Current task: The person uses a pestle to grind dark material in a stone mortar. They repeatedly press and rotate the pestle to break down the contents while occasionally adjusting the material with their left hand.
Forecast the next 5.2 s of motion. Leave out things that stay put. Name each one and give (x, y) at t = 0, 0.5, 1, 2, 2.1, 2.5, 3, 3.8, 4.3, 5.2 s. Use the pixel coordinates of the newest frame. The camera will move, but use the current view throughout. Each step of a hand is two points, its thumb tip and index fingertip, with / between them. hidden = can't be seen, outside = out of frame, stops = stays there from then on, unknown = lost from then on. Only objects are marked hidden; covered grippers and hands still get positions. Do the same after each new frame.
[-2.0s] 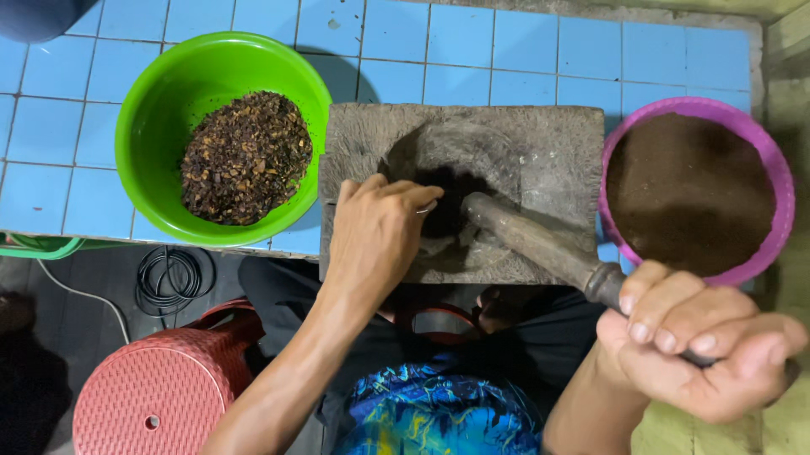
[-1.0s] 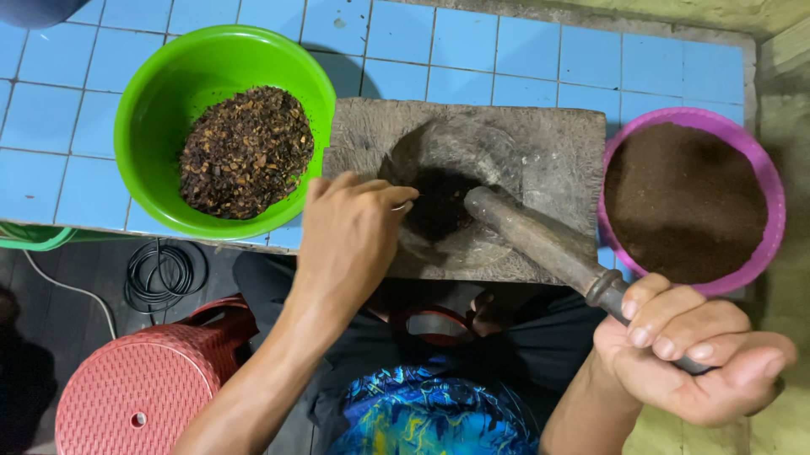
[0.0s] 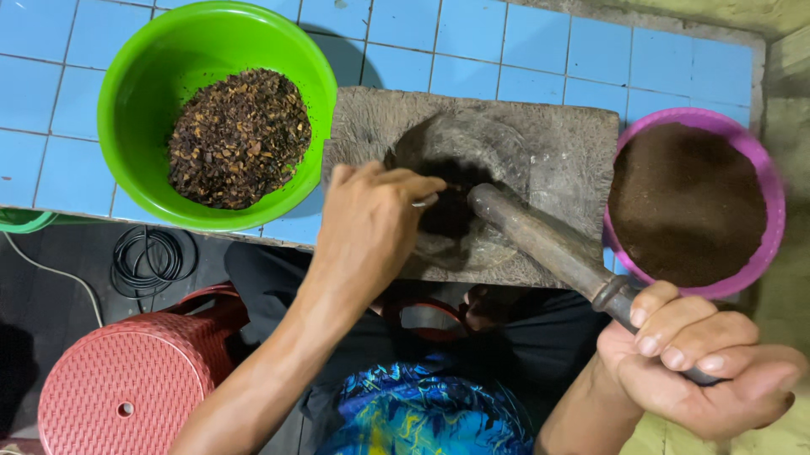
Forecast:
long wooden pestle: (600, 286) (590, 279) (590, 287) (495, 177) (510, 188) (564, 183) (541, 227) (562, 180) (531, 215) (550, 214)
small metal spoon: (424, 201) (422, 192) (410, 185) (377, 174) (380, 172) (383, 175) (413, 190) (375, 170) (385, 183) (390, 183)
left hand: (409, 198)/(441, 189) (406, 196)/(438, 176) (428, 183)/(441, 179) (391, 165)/(401, 157) (393, 164)/(404, 154) (394, 167)/(407, 155) (416, 184)/(431, 182) (389, 162)/(399, 155) (397, 181)/(409, 180) (396, 185)/(408, 173)
right hand: (783, 382)/(715, 369) (757, 366)/(692, 358) (748, 364)/(689, 360) (506, 121)/(514, 156) (543, 136)/(542, 180) (623, 202)/(683, 214) (622, 211)/(611, 244) (701, 127)/(648, 210) (596, 191)/(589, 229) (651, 193)/(628, 231)

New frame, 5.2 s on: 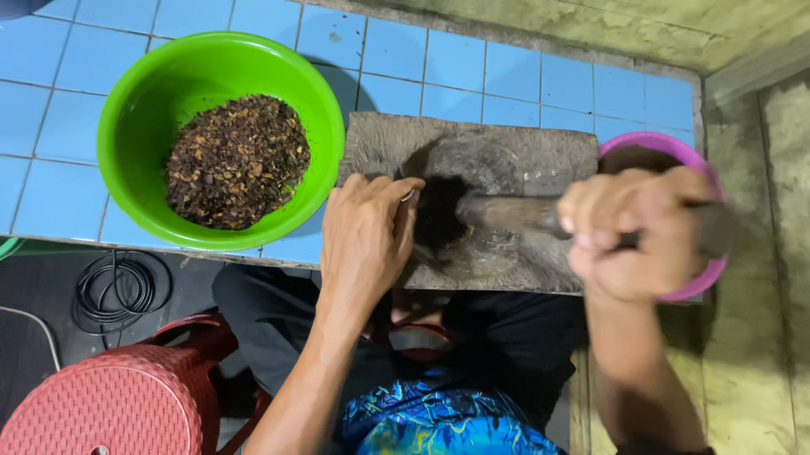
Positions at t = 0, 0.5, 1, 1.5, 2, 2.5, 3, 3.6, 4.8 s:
long wooden pestle: (561, 216) (518, 208) (557, 195) (559, 237) (546, 248) (603, 285) (595, 296) (595, 298) (598, 235)
small metal spoon: (408, 196) (404, 191) (404, 192) (426, 199) (421, 234) (451, 197) (453, 214) (444, 221) (409, 200)
left hand: (415, 197)/(423, 186) (407, 198)/(420, 180) (414, 188)/(422, 179) (424, 195)/(437, 185) (421, 233)/(438, 232) (439, 198)/(453, 207) (450, 211)/(465, 206) (433, 222)/(449, 228) (418, 197)/(423, 180)
right hand: (645, 195)/(628, 228) (528, 177)/(534, 213) (623, 179)/(649, 194) (601, 273)/(625, 269) (599, 231)/(578, 275) (731, 336)/(692, 345) (710, 364)/(671, 364) (703, 368)/(667, 368) (744, 215)/(694, 255)

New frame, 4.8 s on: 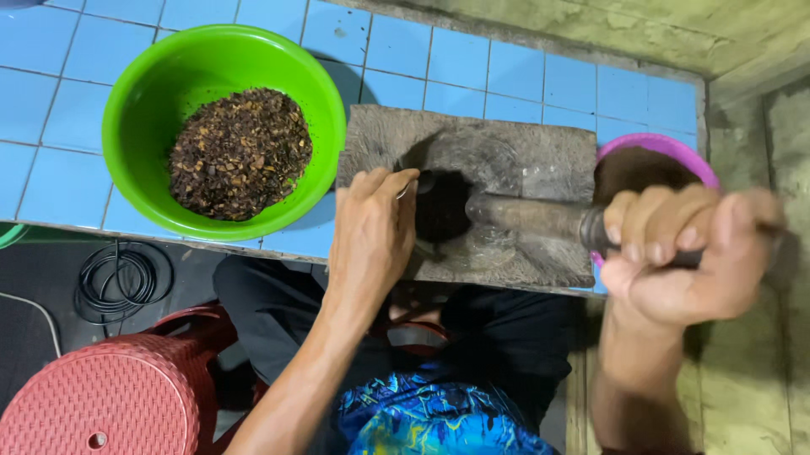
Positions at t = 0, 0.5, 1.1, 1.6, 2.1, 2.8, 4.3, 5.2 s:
long wooden pestle: (591, 226) (500, 193) (496, 181) (539, 189) (503, 191) (517, 202) (530, 210) (564, 219)
small metal spoon: (405, 191) (401, 190) (394, 179) (394, 181) (394, 180) (394, 181) (405, 185) (405, 186)
left hand: (413, 188)/(419, 172) (410, 184)/(416, 166) (400, 174)/(412, 168) (400, 178)/(411, 171) (403, 174)/(410, 170) (405, 176)/(416, 167) (415, 180)/(421, 174) (411, 183)/(421, 170)
right hand: (738, 205)/(687, 247) (531, 140)/(541, 188) (507, 132)/(515, 174) (607, 125)/(591, 176) (542, 141)/(545, 188) (546, 163)/(553, 206) (584, 167)/(574, 212) (664, 212)/(658, 236)

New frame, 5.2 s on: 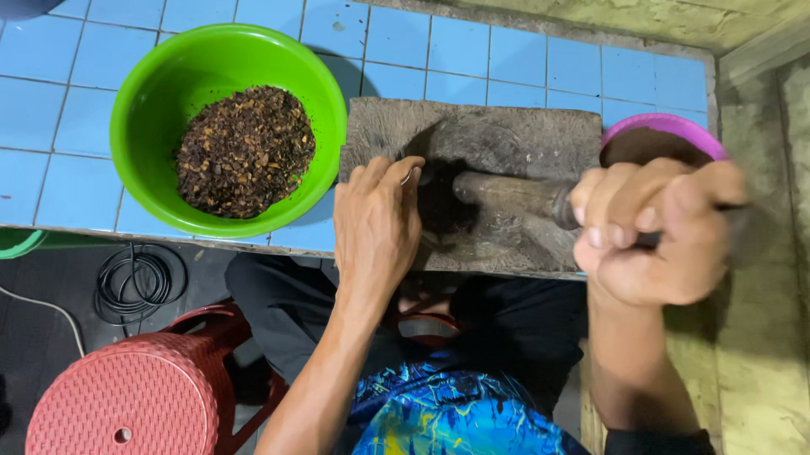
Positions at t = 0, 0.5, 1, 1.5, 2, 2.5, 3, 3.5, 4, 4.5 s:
long wooden pestle: (566, 205) (553, 229) (617, 280) (619, 295) (618, 297) (610, 273) (507, 164) (582, 192) (515, 197) (555, 168)
small metal spoon: (408, 178) (417, 180) (438, 209) (452, 191) (431, 194) (419, 174) (404, 164) (406, 166) (402, 168) (408, 165)
left hand: (413, 175)/(422, 163) (410, 184)/(427, 159) (440, 213)/(452, 212) (456, 191)/(464, 194) (435, 192)/(448, 195) (425, 168)/(435, 162) (412, 163)/(420, 153) stops
right hand: (665, 194)/(660, 218) (622, 214)/(601, 251) (751, 349)/(709, 353) (748, 370)/(704, 370) (748, 371)/(699, 370) (751, 315)/(703, 324) (508, 106)/(521, 165) (701, 146)/(671, 189) (546, 153)/(546, 196) (618, 127)/(603, 167)

